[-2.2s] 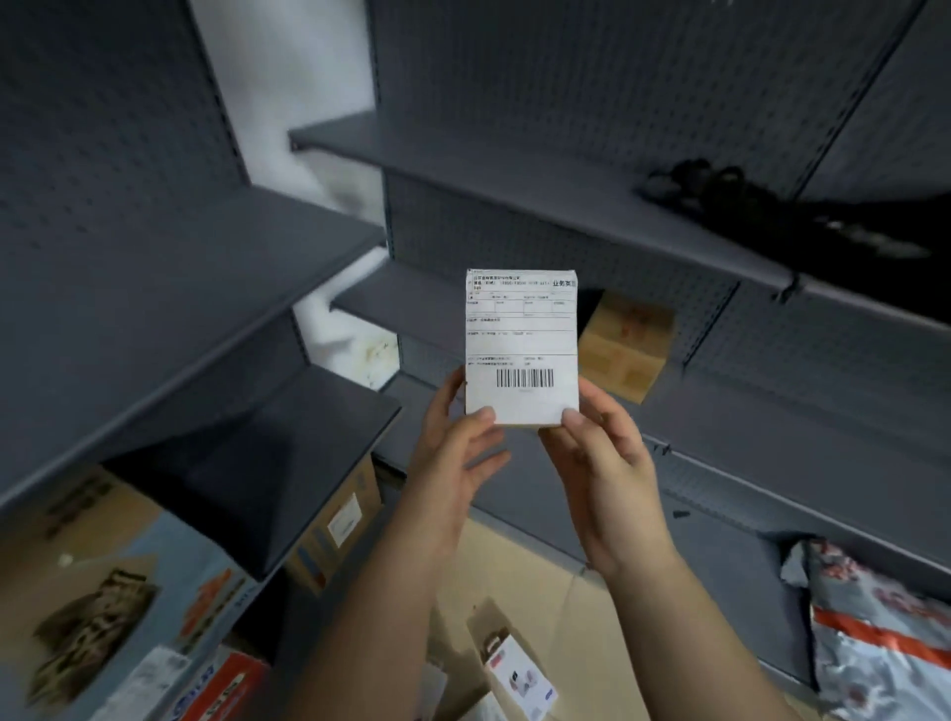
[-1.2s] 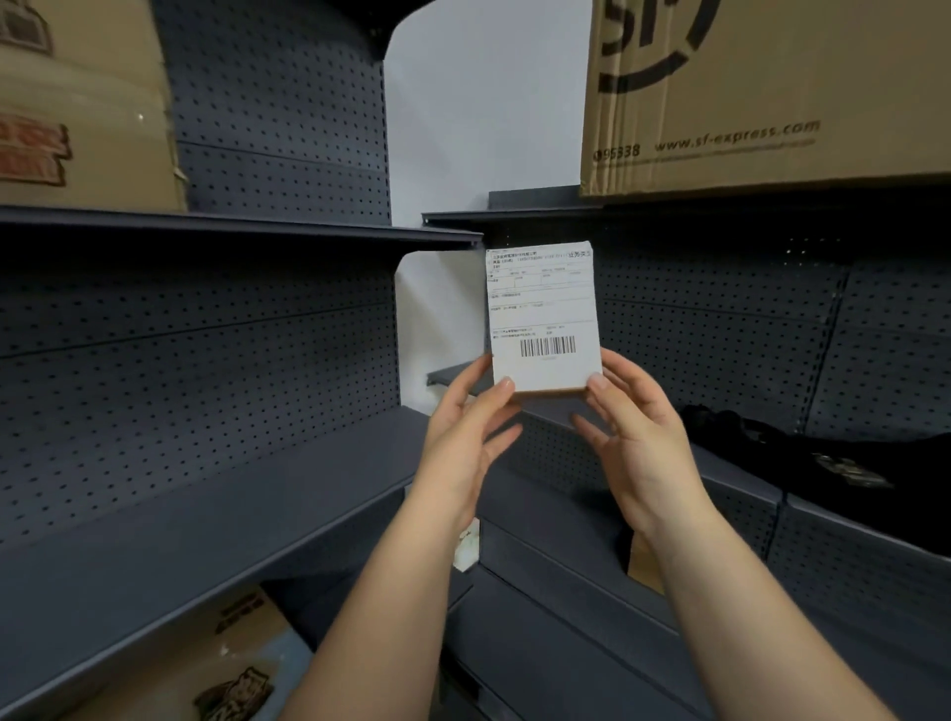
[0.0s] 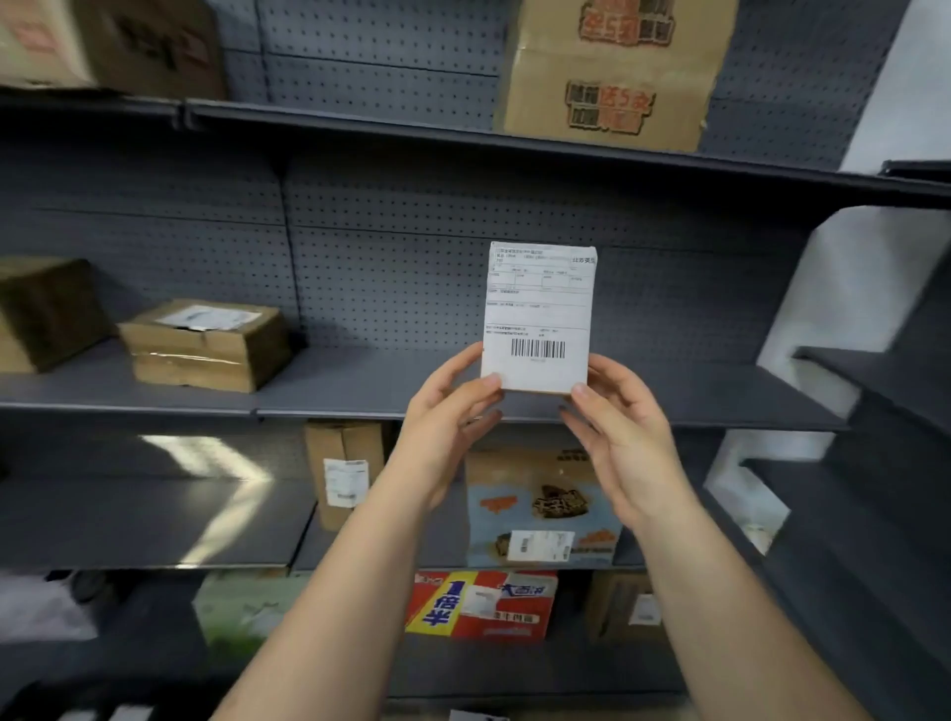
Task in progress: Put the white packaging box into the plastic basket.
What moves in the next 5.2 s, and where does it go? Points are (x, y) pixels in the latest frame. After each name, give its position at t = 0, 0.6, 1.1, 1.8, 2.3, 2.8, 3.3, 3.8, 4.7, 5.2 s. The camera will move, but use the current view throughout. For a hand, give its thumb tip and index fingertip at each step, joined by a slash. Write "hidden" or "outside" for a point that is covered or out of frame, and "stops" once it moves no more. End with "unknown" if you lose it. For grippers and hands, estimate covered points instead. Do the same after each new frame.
small box with white shipping label: (539, 318) (130, 436) (64, 501) (38, 466) (39, 520) (136, 619) outside outside outside outside
left hand: (507, 382)/(490, 348) (84, 501)/(97, 467) (15, 566)/(23, 537) outside/(7, 493) outside/(2, 544) (88, 657)/(99, 639) outside outside outside outside
right hand: (576, 389)/(579, 358) (167, 500)/(184, 466) (86, 547)/(102, 505) (44, 508)/(70, 479) (31, 578)/(57, 542) (129, 683)/(138, 644) outside outside outside outside

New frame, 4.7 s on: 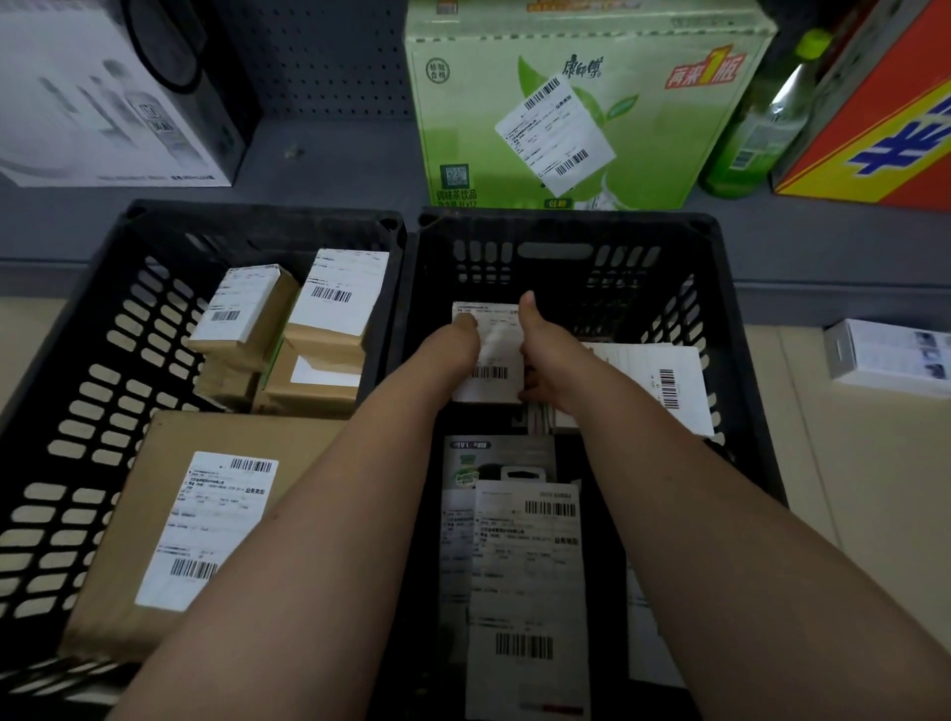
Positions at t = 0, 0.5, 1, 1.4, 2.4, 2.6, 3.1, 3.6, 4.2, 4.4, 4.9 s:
small box with white shipping label: (489, 352) (487, 369) (472, 390) (472, 390) (472, 390) (472, 390) (472, 390) hidden hidden hidden hidden
left hand: (467, 313)/(477, 341) (447, 329)/(481, 351) (453, 255)/(490, 290) (454, 199)/(500, 223) unknown
right hand: (518, 288)/(513, 330) (538, 308)/(496, 349) (519, 274)/(496, 303) (573, 252)/(575, 242) unknown

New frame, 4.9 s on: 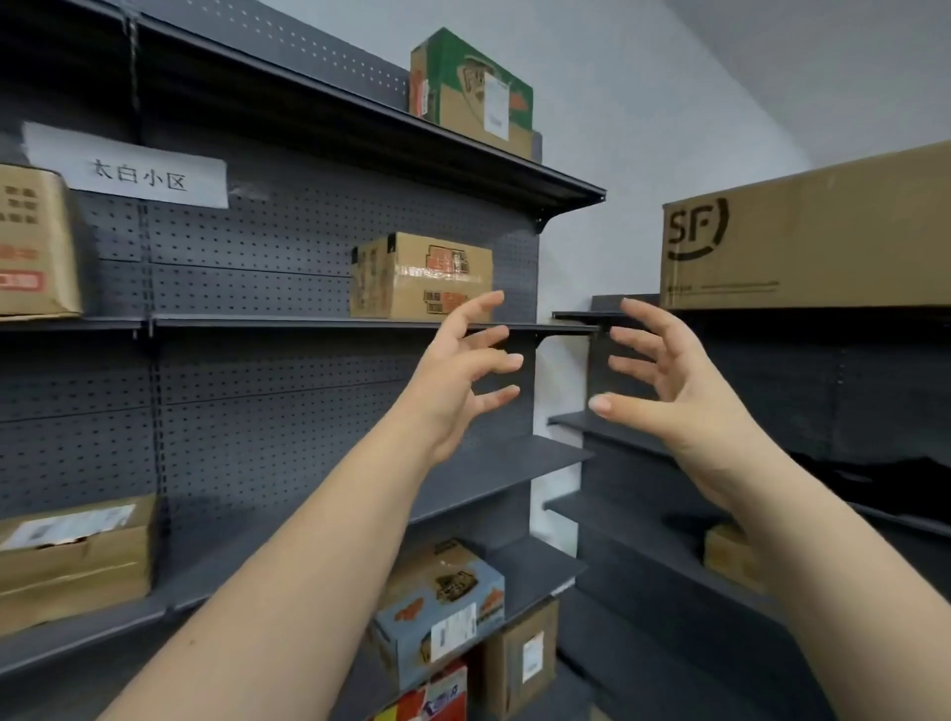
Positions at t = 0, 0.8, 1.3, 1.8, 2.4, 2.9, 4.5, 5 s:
left hand: (517, 363)/(510, 297) (658, 509)/(657, 476) (624, 489)/(627, 469) (636, 513)/(634, 500) (618, 624)/(615, 610) outside outside outside
right hand: (585, 410)/(622, 297) (729, 566)/(738, 508) (661, 521)/(682, 483) (686, 530)/(692, 511) (669, 652)/(667, 623) outside outside outside

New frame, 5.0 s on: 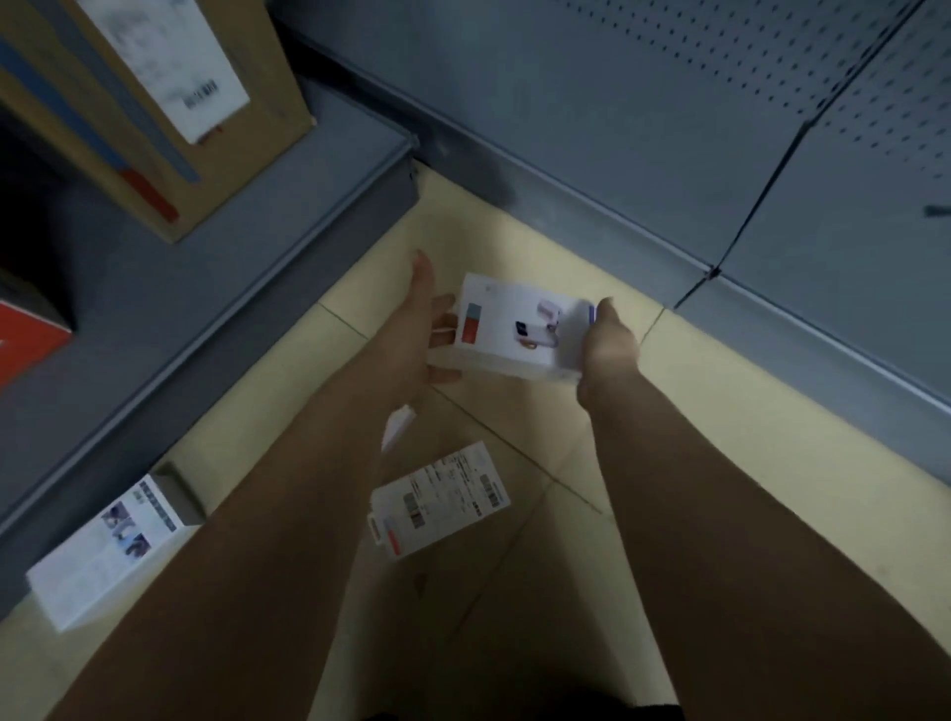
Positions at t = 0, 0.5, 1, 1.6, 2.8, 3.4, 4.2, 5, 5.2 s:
white product box with hang tab and label: (520, 329) (401, 273) (361, 217) (299, 223) (340, 224) hidden hidden hidden hidden
left hand: (410, 252)/(468, 303) (233, 260)/(323, 296) (199, 246)/(289, 245) (256, 248)/(315, 243) (262, 304)/(275, 273) unknown
right hand: (608, 295)/(590, 324) (495, 263)/(488, 214) (445, 242)/(437, 157) (374, 249)/(340, 230) (406, 285)/(410, 252) unknown

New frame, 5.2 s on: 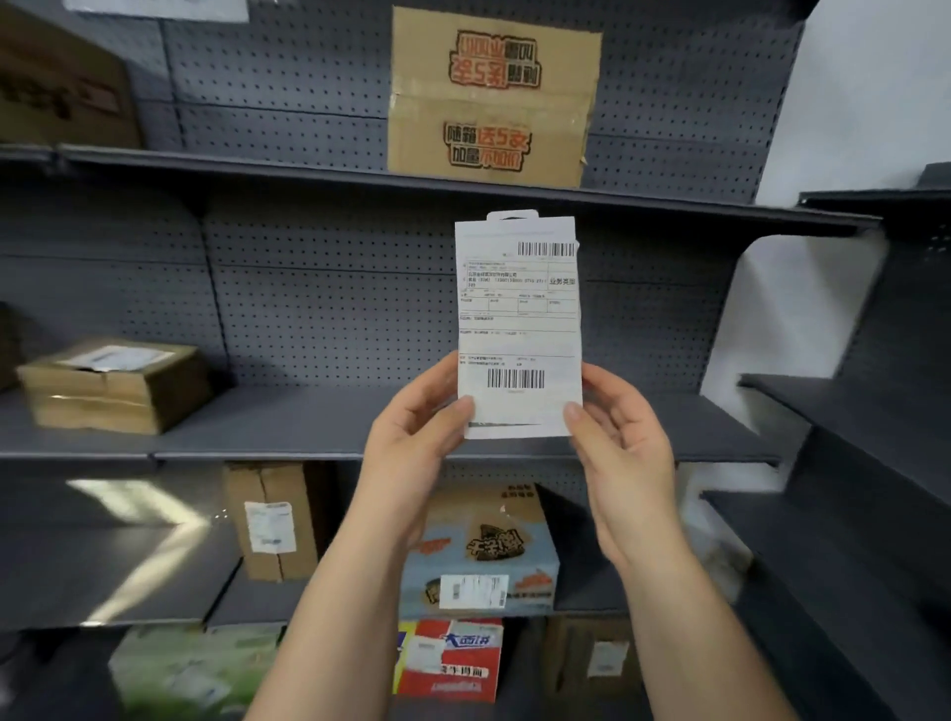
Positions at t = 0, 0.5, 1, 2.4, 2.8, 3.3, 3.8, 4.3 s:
white product box with hang tab and label: (519, 327) (220, 442) outside outside outside outside outside outside
left hand: (466, 404)/(465, 359) (141, 591)/(127, 520) unknown
right hand: (564, 410)/(576, 369) (319, 546)/(321, 477) outside outside outside outside outside outside

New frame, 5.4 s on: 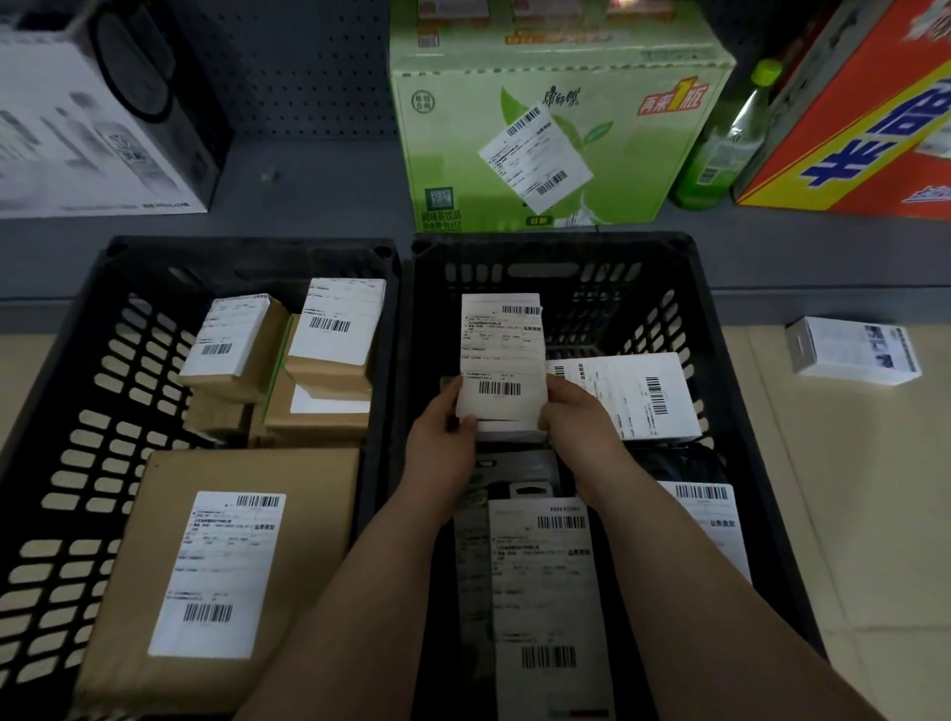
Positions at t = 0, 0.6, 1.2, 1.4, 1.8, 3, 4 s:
white product box with hang tab and label: (502, 366) (492, 383) (483, 385) (480, 388) (480, 388) (480, 388) hidden
left hand: (471, 415)/(465, 373) (466, 399)/(481, 391) (436, 356)/(470, 359) (463, 349)/(480, 340) (463, 352)/(456, 327) unknown
right hand: (549, 426)/(515, 384) (509, 424)/(519, 393) (503, 396)/(496, 365) (513, 379)/(512, 336) (578, 378)/(585, 324) unknown

